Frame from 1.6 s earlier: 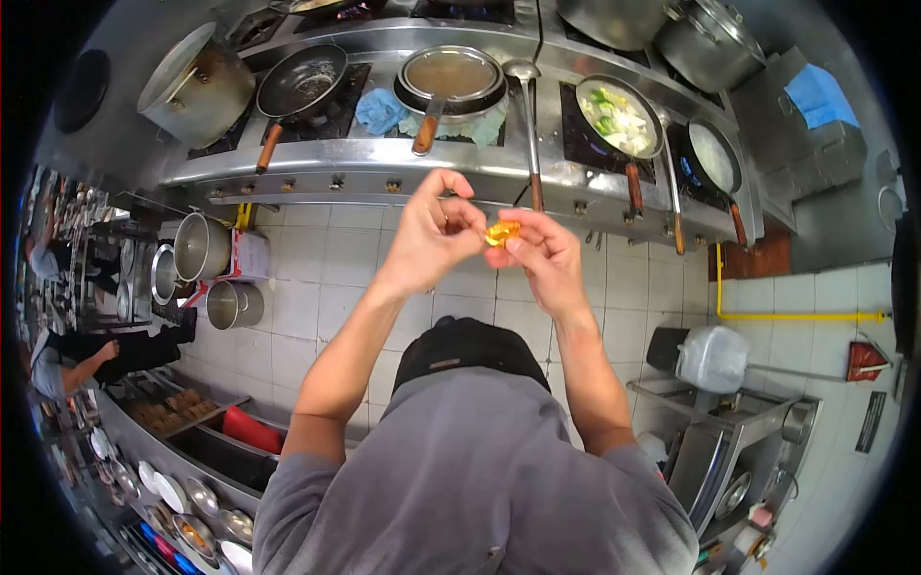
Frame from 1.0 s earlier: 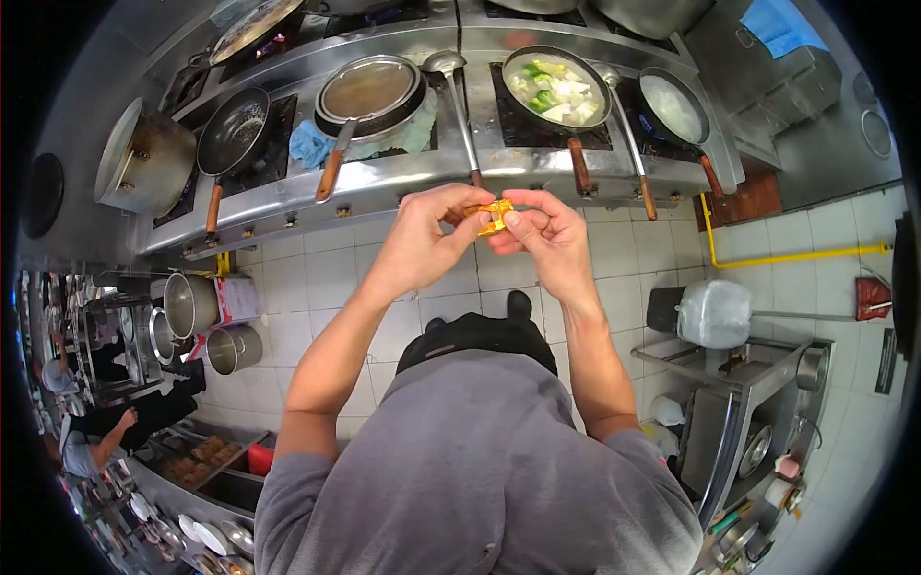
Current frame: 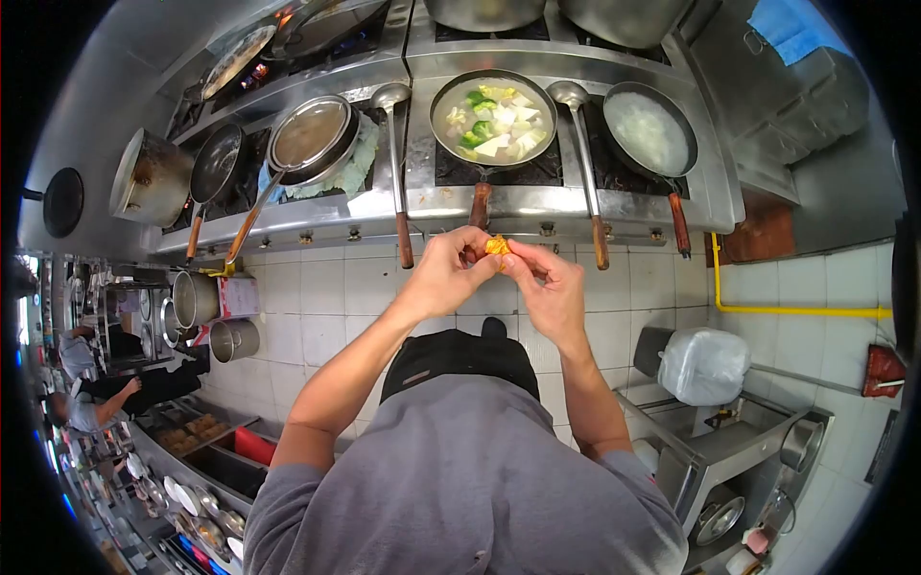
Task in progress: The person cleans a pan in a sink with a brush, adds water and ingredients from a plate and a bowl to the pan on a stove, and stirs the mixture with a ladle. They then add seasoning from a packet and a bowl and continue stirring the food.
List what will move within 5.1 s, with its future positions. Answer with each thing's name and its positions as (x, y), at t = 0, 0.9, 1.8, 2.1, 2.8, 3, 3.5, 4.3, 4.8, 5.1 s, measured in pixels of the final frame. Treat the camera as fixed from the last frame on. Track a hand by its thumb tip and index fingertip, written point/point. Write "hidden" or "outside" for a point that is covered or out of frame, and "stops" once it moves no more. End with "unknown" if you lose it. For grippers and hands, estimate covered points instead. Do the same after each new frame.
yellow foil seasoning packet: (497, 246) (547, 279) (260, 444) (231, 532) hidden hidden hidden hidden hidden hidden
small steel ingredient bowl: (233, 523) (233, 523) (233, 523) (233, 523) (233, 523) (233, 523) (233, 523) (189, 431) (150, 273) (170, 108)
left hand: (500, 261)/(496, 256) (451, 197)/(452, 208) (272, 452)/(256, 445) (233, 533)/(231, 531) unknown
right hand: (511, 258)/(511, 242) (560, 296)/(559, 281) (267, 445)/(265, 437) (291, 489)/(289, 483) (302, 443)/(300, 434) (299, 435)/(301, 427) (245, 397)/(246, 390) (174, 399)/(178, 393) (155, 263)/(155, 257) (191, 96)/(192, 93)

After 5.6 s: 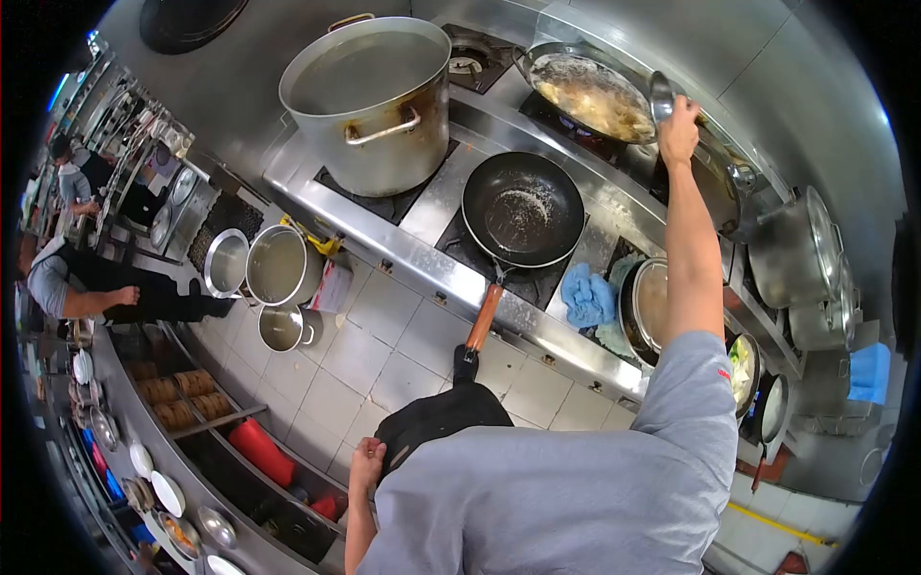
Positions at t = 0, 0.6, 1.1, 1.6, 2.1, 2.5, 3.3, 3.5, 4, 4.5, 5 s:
small steel ingredient bowl: (661, 98) (372, 375) (262, 551) (262, 574) stops
left hand: (383, 446)/(378, 443) (374, 503)/(373, 500) (377, 572)/outside (391, 551)/(394, 551) (395, 533)/(393, 531) (452, 532)/(442, 525) (484, 506)/(480, 501) (469, 496)/(465, 492) (463, 503)/(460, 500) (469, 493)/(466, 493) (529, 537)/(526, 533)
right hand: (672, 117)/(678, 100) (441, 369)/(440, 346) (265, 558)/(263, 553) (399, 507)/(399, 504) (496, 534)/(496, 527) (554, 561)/(554, 557) (563, 558)/(557, 554) (569, 567)/(555, 568) (562, 544)/(554, 543) (592, 529)/(592, 529) (655, 441)/(665, 428)

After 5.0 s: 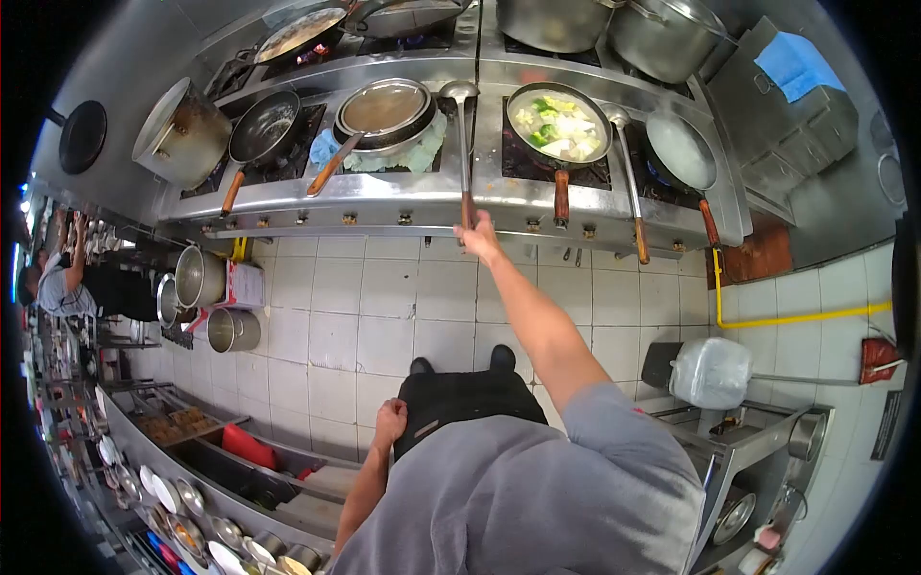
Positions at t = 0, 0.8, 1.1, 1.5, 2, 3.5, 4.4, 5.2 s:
steel ladle with reddish wooden handle: (465, 161) (608, 200) (609, 194) (610, 174) (616, 158) (619, 173) (618, 184) (467, 160)
left hand: (404, 406)/(402, 404) (375, 407)/(379, 405) (399, 415)/(401, 415) (415, 422)/(418, 423) (424, 422)/(426, 422) (410, 420)/(413, 422) (419, 420)/(422, 420) (420, 451)/(422, 452)
right hand: (457, 223)/(474, 209) (636, 258)/(638, 265) (638, 239)/(647, 239) (633, 222)/(640, 222) (656, 196)/(661, 187) (661, 225)/(666, 216) (652, 234)/(656, 234) (466, 216)/(478, 189)

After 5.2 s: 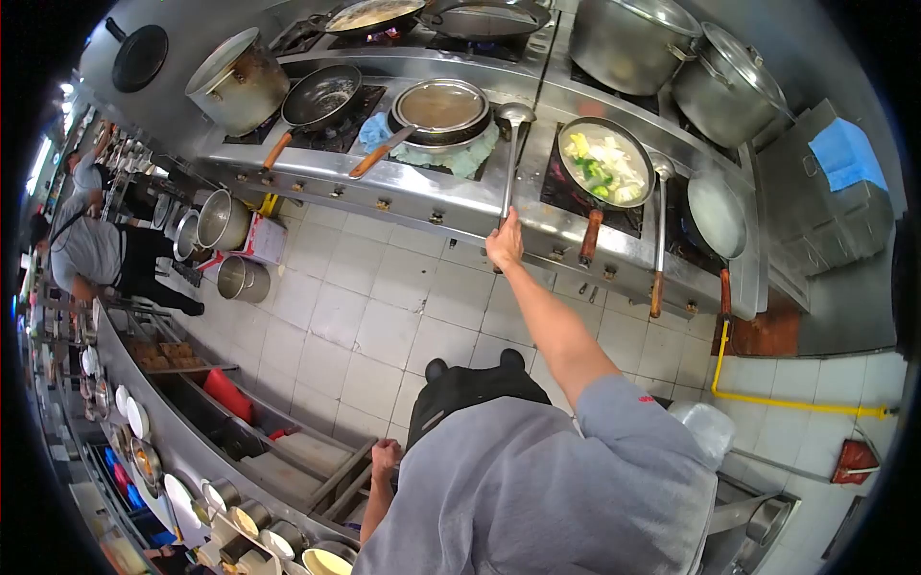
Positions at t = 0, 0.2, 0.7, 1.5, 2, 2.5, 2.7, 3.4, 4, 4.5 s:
steel ladle with reddish wooden handle: (509, 177) (501, 172) (491, 175) stops
steel ladle with light brown wooden handle: (661, 236) (661, 236) (661, 236) (661, 236) (661, 236) (661, 236) (661, 235) (786, 282) (755, 293) (755, 293)
left hand: (395, 442)/(397, 443) (400, 456)/(400, 456) (359, 413)/(361, 409) (373, 375)/(374, 372) (414, 431)/(415, 428) (436, 454)/(436, 453) (437, 441)/(435, 442) (437, 429)/(436, 429) (530, 446)/(520, 442) (468, 474)/(463, 467)
right hand: (496, 232)/(514, 208) (482, 217)/(504, 199) (529, 392)/(528, 398) (581, 318)/(570, 315) (595, 233)/(595, 235) (642, 313)/(656, 314) (649, 297)/(653, 298) (750, 336)/(753, 337) (721, 332)/(720, 334) (587, 414)/(588, 417)

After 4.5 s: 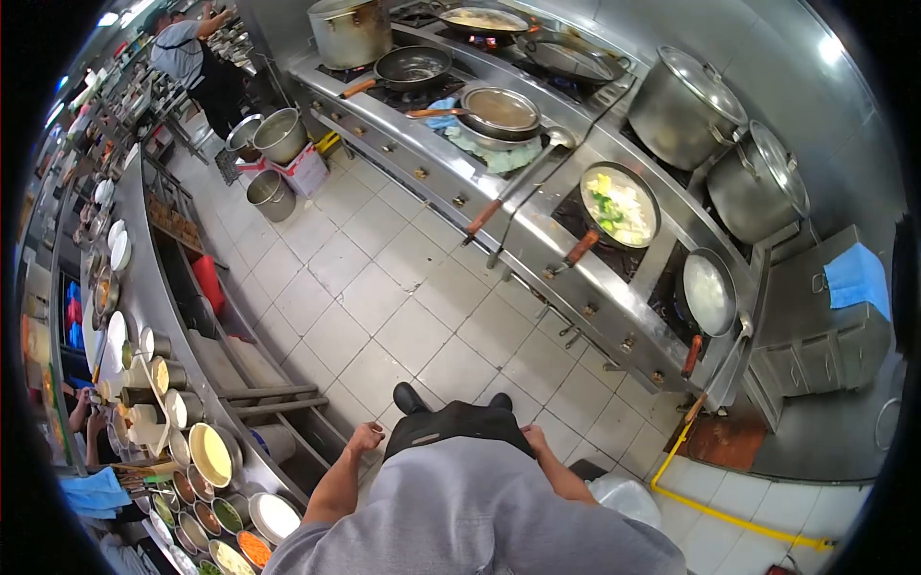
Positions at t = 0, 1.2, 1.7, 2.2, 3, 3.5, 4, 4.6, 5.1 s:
left hand: (382, 437)/(380, 431) (345, 443)/(344, 438) (372, 429)/(371, 425) (368, 441)/(365, 438) (376, 437)/(374, 433) (381, 442)/(378, 439) (386, 442)/(383, 438) stops
right hand: (518, 433)/(519, 437) (481, 412)/(483, 413) (504, 437)/(508, 441) (517, 441)/(518, 445) (524, 452)/(523, 453) (528, 456)/(527, 459) stops

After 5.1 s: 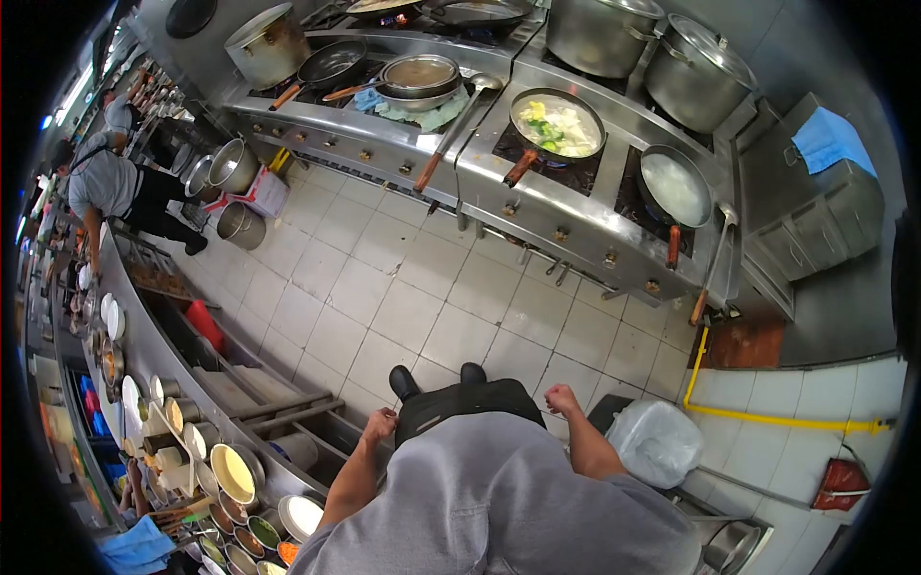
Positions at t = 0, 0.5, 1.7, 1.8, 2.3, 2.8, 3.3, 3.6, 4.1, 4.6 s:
left hand: (396, 419)/(394, 416) (398, 415)/(396, 414) (338, 409)/(340, 405) (321, 395)/(322, 392) (268, 371)/(271, 371) (257, 356)/(259, 360) (171, 311)/(174, 310) (133, 313)/(135, 312) (130, 322)/(131, 324) (167, 288)/(169, 290)
right hand: (546, 395)/(545, 397) (549, 399)/(549, 403) (452, 332)/(453, 334) (431, 328)/(431, 331) (344, 302)/(344, 306) (315, 259)/(316, 262) (332, 259)/(336, 260) (309, 277)/(312, 280) (247, 266)/(251, 270) (279, 314)/(281, 319)

